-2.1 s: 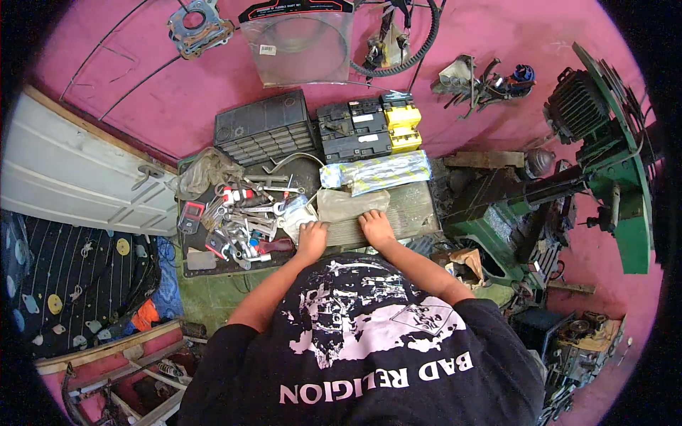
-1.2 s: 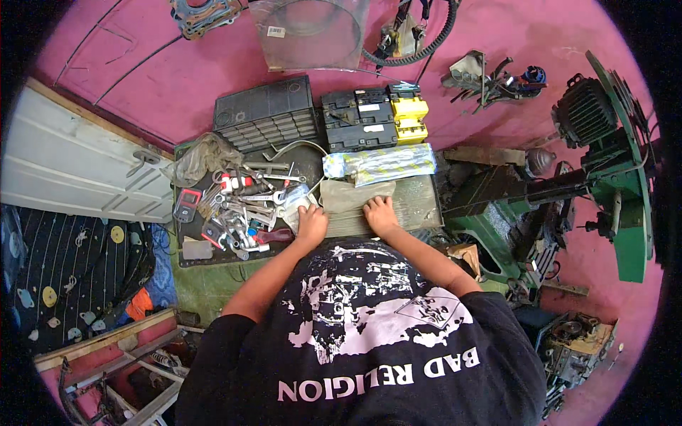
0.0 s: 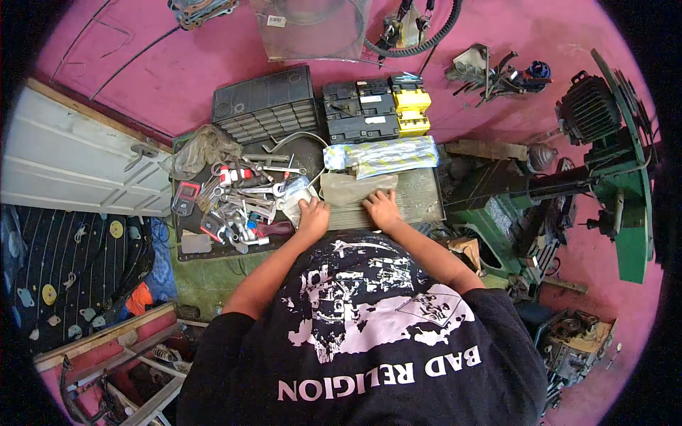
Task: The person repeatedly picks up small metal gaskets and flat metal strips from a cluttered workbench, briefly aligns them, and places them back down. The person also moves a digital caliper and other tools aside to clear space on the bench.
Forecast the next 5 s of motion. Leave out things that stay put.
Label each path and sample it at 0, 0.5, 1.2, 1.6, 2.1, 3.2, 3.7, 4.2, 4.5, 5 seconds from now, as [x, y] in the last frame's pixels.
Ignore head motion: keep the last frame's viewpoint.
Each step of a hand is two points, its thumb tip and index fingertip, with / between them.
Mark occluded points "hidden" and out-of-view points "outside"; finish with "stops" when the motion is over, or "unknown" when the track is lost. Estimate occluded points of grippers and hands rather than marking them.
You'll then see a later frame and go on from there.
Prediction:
translucent beige plastic sleeve: [358, 187] [358, 187] [358, 187] [358, 187] [358, 187] [347, 191] [365, 190] [372, 197] [379, 191] [386, 188]
bunch of thin metal rods: [348, 209] [347, 209] [357, 208] [408, 200] [439, 195] [419, 187] [395, 198] [369, 200] [376, 195] [383, 190]
left hand: [324, 213]/[325, 211] [325, 214]/[326, 214] [320, 218]/[322, 216] [381, 217]/[382, 211] [425, 205]/[428, 200] [382, 192]/[377, 189] [401, 195]/[400, 181] [331, 210]/[330, 199] [340, 205]/[339, 198] [337, 199]/[339, 197]
right hand: [371, 208]/[367, 203] [369, 207]/[369, 205] [397, 205]/[397, 203] [454, 186]/[449, 180] [456, 197]/[455, 189] [453, 180]/[448, 179] [403, 187]/[398, 194] [407, 188]/[402, 193] [412, 182]/[411, 188] [426, 176]/[421, 179]

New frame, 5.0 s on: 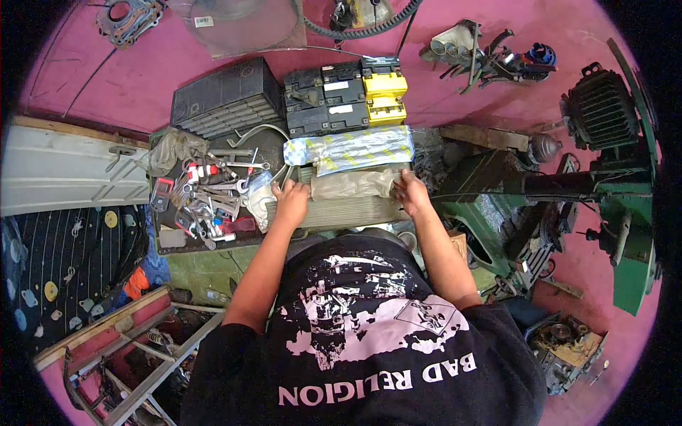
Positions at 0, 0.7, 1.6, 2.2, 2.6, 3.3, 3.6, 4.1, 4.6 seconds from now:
translucent beige plastic sleeve: [353, 184] [361, 147] stops
bunch of thin metal rods: [353, 184] [360, 144] [359, 146] hidden hidden hidden hidden hidden hidden
left hand: [303, 194]/[306, 192] [302, 151]/[303, 149] [298, 156]/[294, 147] [295, 169]/[288, 156] [298, 207]/[299, 197] [298, 202]/[300, 199] stops
right hand: [404, 170]/[397, 173] [428, 128]/[420, 127] [422, 142]/[424, 139] [421, 156]/[430, 145] [350, 203]/[347, 196] [351, 195]/[348, 190] [350, 194]/[349, 192] [345, 192]/[346, 190] [344, 193]/[345, 189]

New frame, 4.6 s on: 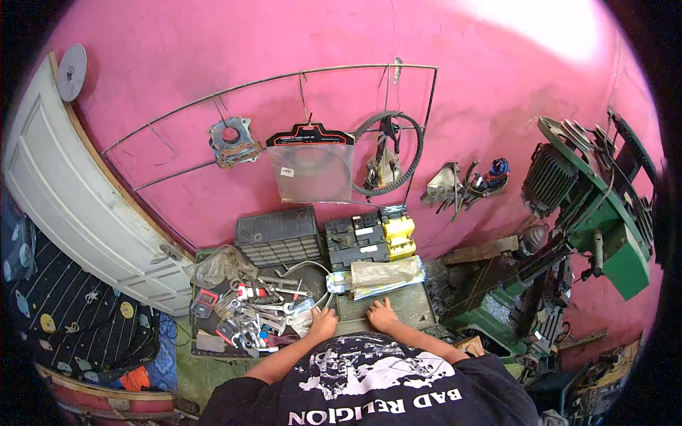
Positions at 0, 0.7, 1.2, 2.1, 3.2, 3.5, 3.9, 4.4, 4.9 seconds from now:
bunch of thin metal rods: hidden [352, 317] [372, 312] [398, 297] [407, 273] [383, 278] [375, 280] hidden hidden
left hand: [335, 322]/[333, 322] [334, 322]/[334, 321] [351, 323]/[349, 321] [392, 306]/[393, 301] [346, 282]/[348, 276] [336, 286]/[332, 273] [336, 292]/[334, 280] [338, 290]/[327, 279] [334, 320]/[327, 308]
right hand: [371, 316]/[371, 314] [372, 314]/[371, 312] [399, 306]/[396, 301] [411, 296]/[408, 289] [432, 266]/[429, 270] [409, 268]/[407, 273] [405, 272]/[407, 276] [419, 281]/[421, 264] [406, 315]/[403, 304]

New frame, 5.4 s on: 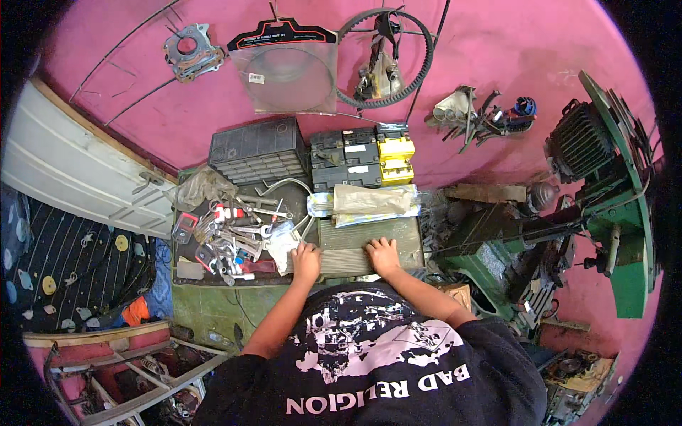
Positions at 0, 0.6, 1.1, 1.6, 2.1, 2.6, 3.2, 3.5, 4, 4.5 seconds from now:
bunch of thin metal rods: hidden hidden hidden [342, 249] [343, 251] [344, 251] [345, 250] [354, 247] [370, 227] [381, 230]
left hand: [321, 256]/[320, 252] [319, 255]/[319, 253] [320, 254]/[321, 250] [320, 253]/[320, 252] [323, 254]/[322, 251] [323, 256]/[324, 253] [324, 250]/[324, 250] [328, 252]/[329, 251] [364, 238]/[367, 234] [374, 240]/[374, 234]
right hand: [369, 253]/[368, 248] [364, 251]/[363, 246] [363, 250]/[364, 246] [365, 248]/[364, 246] [360, 255]/[363, 248] [366, 250]/[365, 248] [368, 249]/[366, 247] [378, 249]/[378, 244] [385, 231]/[382, 223] [392, 233]/[391, 228]

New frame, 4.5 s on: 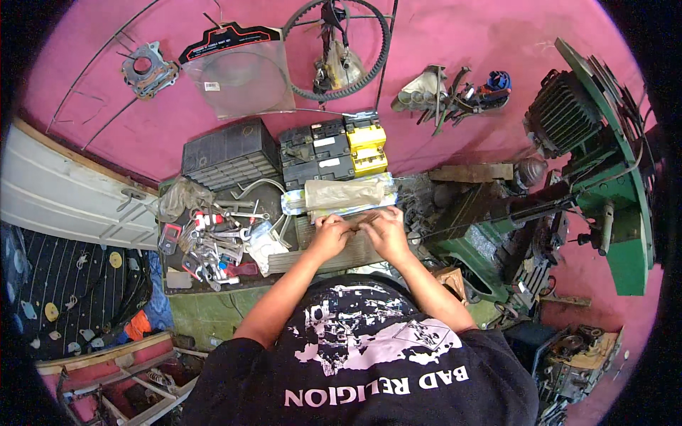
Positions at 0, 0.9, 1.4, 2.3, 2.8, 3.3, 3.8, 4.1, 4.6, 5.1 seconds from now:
bunch of thin metal rods: [357, 223] [383, 198] [373, 196] hidden hidden hidden hidden hidden hidden hidden
left hand: [351, 233]/[352, 227] [306, 211]/[301, 200] [307, 211]/[302, 200] [302, 251]/[299, 240] [310, 254]/[309, 254] [312, 253]/[310, 251] [309, 251]/[308, 248] [312, 254]/[310, 248] [312, 253]/[310, 248] [306, 250]/[307, 250]
right hand: [367, 225]/[365, 220] [406, 192]/[401, 198] [395, 188]/[390, 193] [370, 228]/[368, 228] [349, 249]/[348, 246] stops

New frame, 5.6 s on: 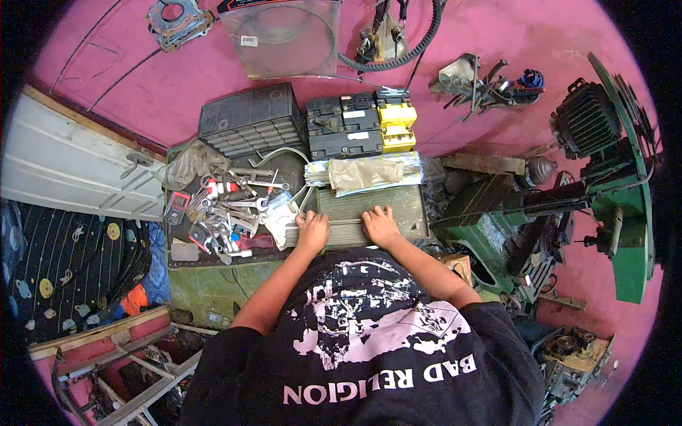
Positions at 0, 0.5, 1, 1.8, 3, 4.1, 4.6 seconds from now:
bunch of thin metal rods: [345, 222] [347, 226] [376, 219] [375, 207] [356, 180] hidden hidden
left hand: [326, 224]/[325, 223] [329, 230]/[327, 225] [345, 229]/[345, 225] [369, 215]/[369, 207] [331, 187]/[328, 172] [318, 231]/[319, 229] [317, 226]/[318, 224]
right hand: [368, 224]/[367, 218] [367, 226]/[366, 222] [412, 221]/[408, 213] [388, 207]/[385, 202] [383, 168]/[380, 176] [359, 227]/[356, 222] [360, 228]/[358, 222]

